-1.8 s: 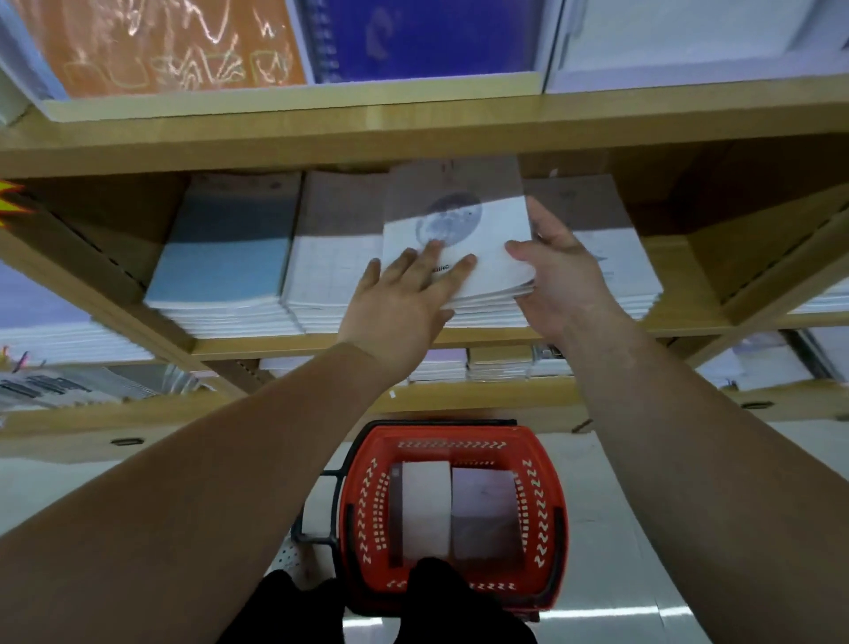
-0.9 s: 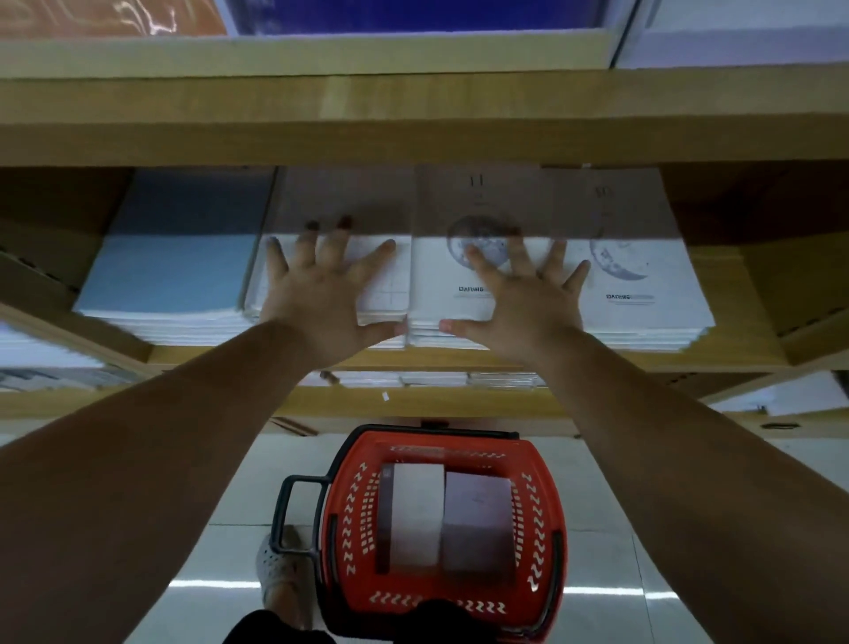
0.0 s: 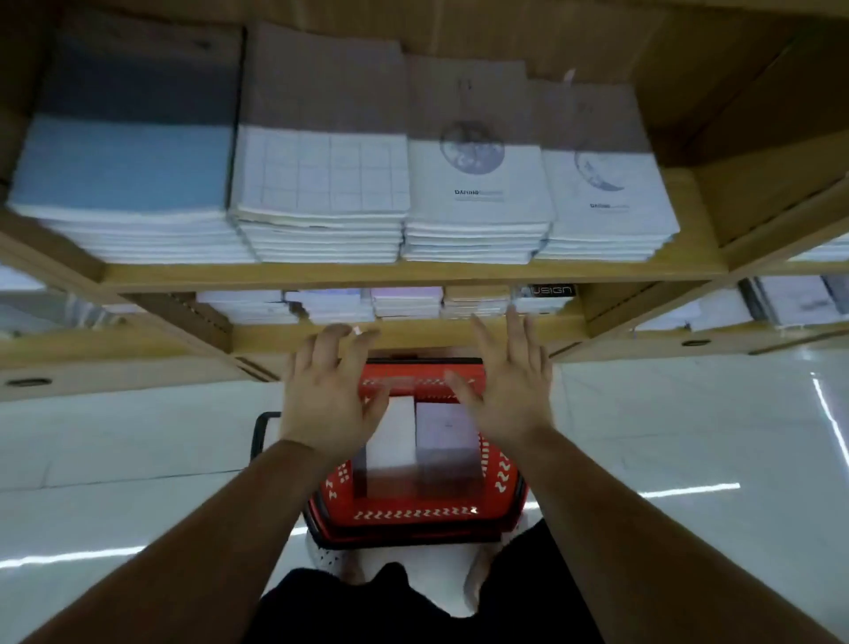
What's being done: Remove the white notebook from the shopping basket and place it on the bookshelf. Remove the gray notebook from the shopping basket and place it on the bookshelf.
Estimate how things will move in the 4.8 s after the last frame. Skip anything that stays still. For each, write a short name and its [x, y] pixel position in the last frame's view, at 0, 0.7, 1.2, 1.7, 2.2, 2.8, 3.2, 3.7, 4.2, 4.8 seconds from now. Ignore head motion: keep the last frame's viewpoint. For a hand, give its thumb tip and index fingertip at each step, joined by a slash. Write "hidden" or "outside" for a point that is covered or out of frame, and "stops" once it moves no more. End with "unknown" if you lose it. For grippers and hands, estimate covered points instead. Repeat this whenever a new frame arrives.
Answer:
gray notebook: [448, 449] [448, 449] [447, 437] [450, 438] [393, 445] [392, 438] [400, 439] [426, 439] [609, 286] [606, 150]
white notebook with dark gray spine: [389, 445] [389, 445] [389, 445] [389, 445] [359, 411] [360, 408] [361, 406] hidden hidden hidden
left hand: [385, 380]/[369, 331] [433, 459]/[408, 436] [446, 458]/[427, 438] [433, 446]/[419, 423] [371, 460]/[356, 440] [372, 445]/[353, 421] [381, 445]/[365, 414] [405, 446]/[368, 392] [601, 298]/[570, 210] [600, 231]/[576, 145]
right hand: [447, 368]/[475, 311] [452, 446]/[458, 427] [443, 442]/[459, 431] [452, 440]/[455, 438] [414, 451]/[423, 429] [402, 442]/[420, 418] [415, 432]/[415, 415] [460, 415]/[451, 394] [697, 281]/[702, 214] [654, 146]/[658, 121]

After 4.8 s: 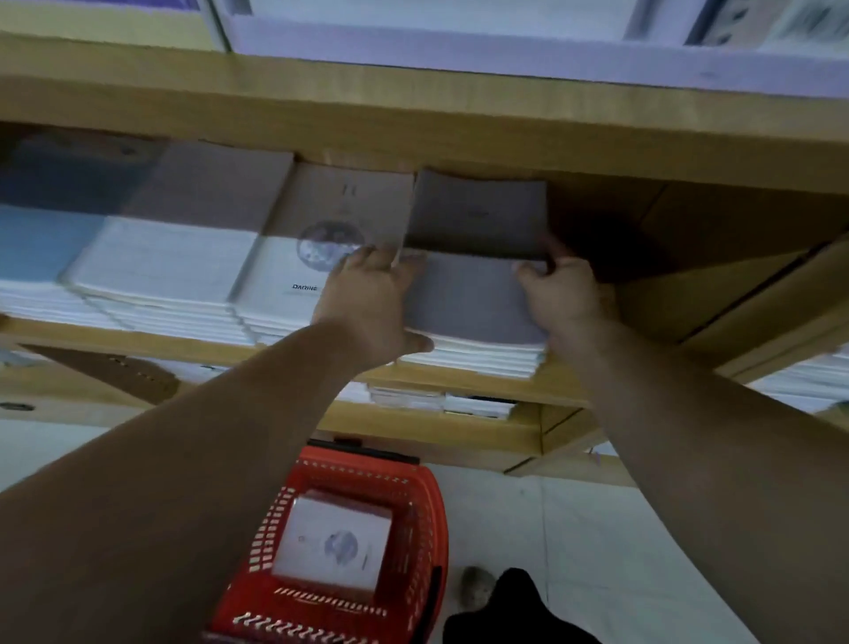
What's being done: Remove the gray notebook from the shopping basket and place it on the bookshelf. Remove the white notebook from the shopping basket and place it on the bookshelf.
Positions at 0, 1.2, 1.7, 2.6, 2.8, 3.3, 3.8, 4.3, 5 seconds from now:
gray notebook: [478, 259] [344, 240] [337, 234] [339, 244] stops
left hand: [434, 342]/[420, 253] [277, 317]/[265, 244] [257, 299]/[245, 234] [263, 603]/[208, 591] [279, 593]/[232, 579] [332, 564]/[292, 567] [343, 555]/[293, 577] [338, 552]/[303, 580] [331, 549]/[298, 566]
right hand: [515, 260]/[534, 235] [303, 302]/[358, 234] [291, 284]/[345, 227] [297, 536]/[275, 496] [300, 546]/[277, 516] [339, 538]/[321, 514] [345, 536]/[324, 500] [347, 523]/[327, 494] [343, 528]/[334, 486]

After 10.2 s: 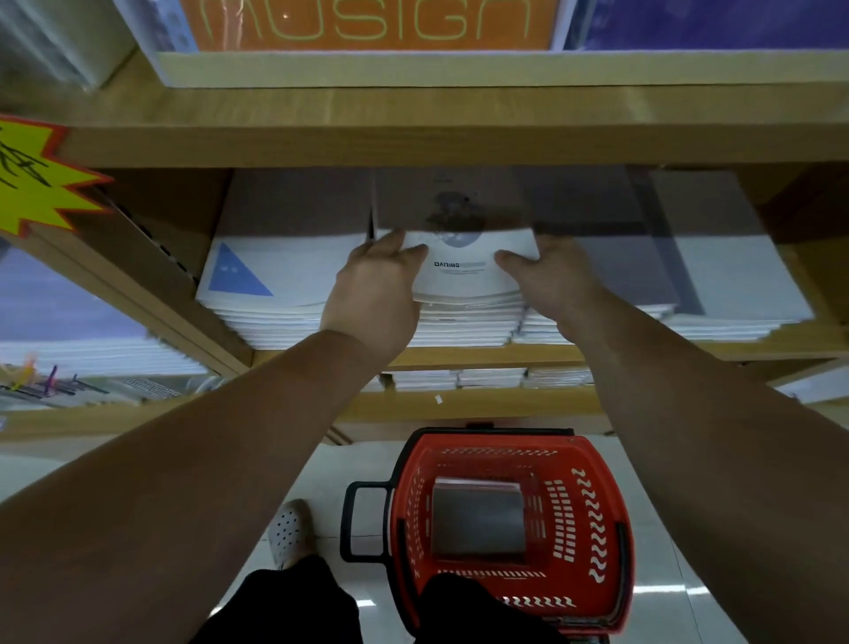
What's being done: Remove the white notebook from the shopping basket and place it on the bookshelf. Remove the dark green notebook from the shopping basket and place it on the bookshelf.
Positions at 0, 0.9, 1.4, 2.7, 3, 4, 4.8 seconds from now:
white notebook with globe and number 9: [455, 232] [624, 230] [595, 226] [600, 231] stops
left hand: [405, 296]/[418, 242] [589, 305]/[582, 258] [566, 293]/[531, 231] [561, 394]/[520, 363] [576, 546]/[518, 527] [487, 528]/[459, 540] [478, 530]/[455, 552]
right hand: [497, 249]/[502, 248] [665, 254]/[674, 239] [618, 255]/[650, 230] [625, 389]/[612, 340] [621, 480]/[582, 444] [496, 509]/[471, 496] [483, 506]/[461, 485]

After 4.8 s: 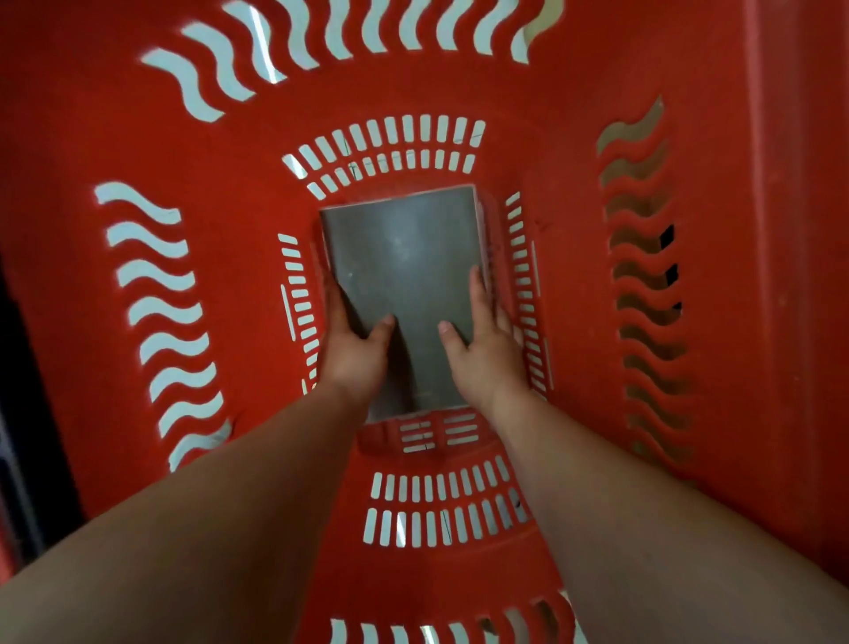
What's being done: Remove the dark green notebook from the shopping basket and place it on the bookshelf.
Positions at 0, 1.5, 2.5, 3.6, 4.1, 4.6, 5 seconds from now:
dark green notebook: [409, 303] [372, 419] hidden hidden hidden hidden hidden
left hand: [390, 317]/[335, 272] [195, 352]/[102, 188] unknown
right hand: [442, 321]/[477, 264] [497, 345]/[653, 200] unknown

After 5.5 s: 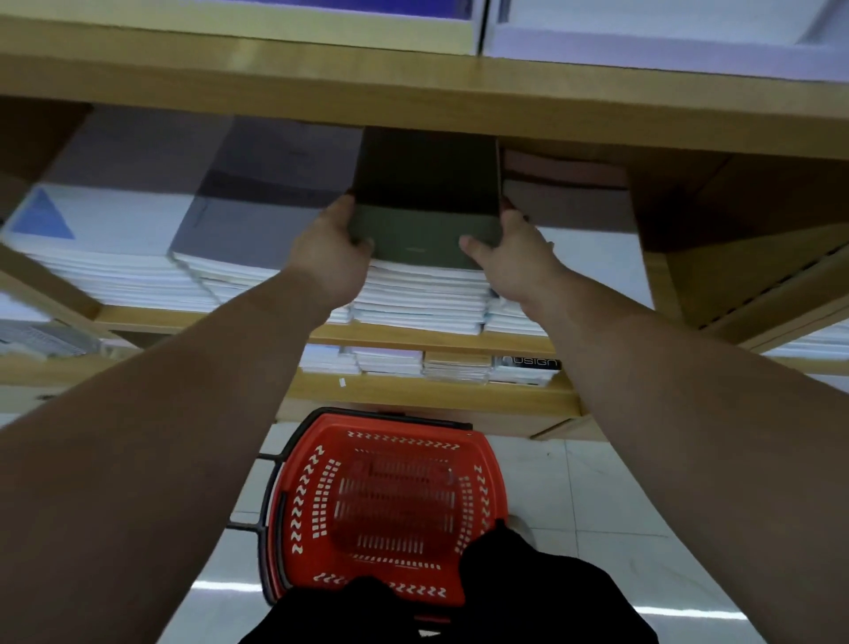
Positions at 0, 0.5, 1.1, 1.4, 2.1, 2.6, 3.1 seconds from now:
dark green notebook: [427, 202] [365, 192] [238, 189] [242, 191] [277, 189] stops
white notebook with blue band and small motifs: hidden hidden [370, 196] [387, 200] [431, 200] stops
left hand: [366, 241]/[364, 200] [295, 227]/[277, 166] [205, 233]/[202, 206] [279, 272]/[282, 208] [326, 267]/[325, 207] [339, 277]/[336, 205] [522, 319]/[532, 240]
right hand: [457, 232]/[487, 215] [396, 227]/[433, 206] [335, 263]/[359, 206] [372, 287]/[376, 212] [415, 269]/[419, 217] [381, 272]/[396, 213] [549, 306]/[573, 253]

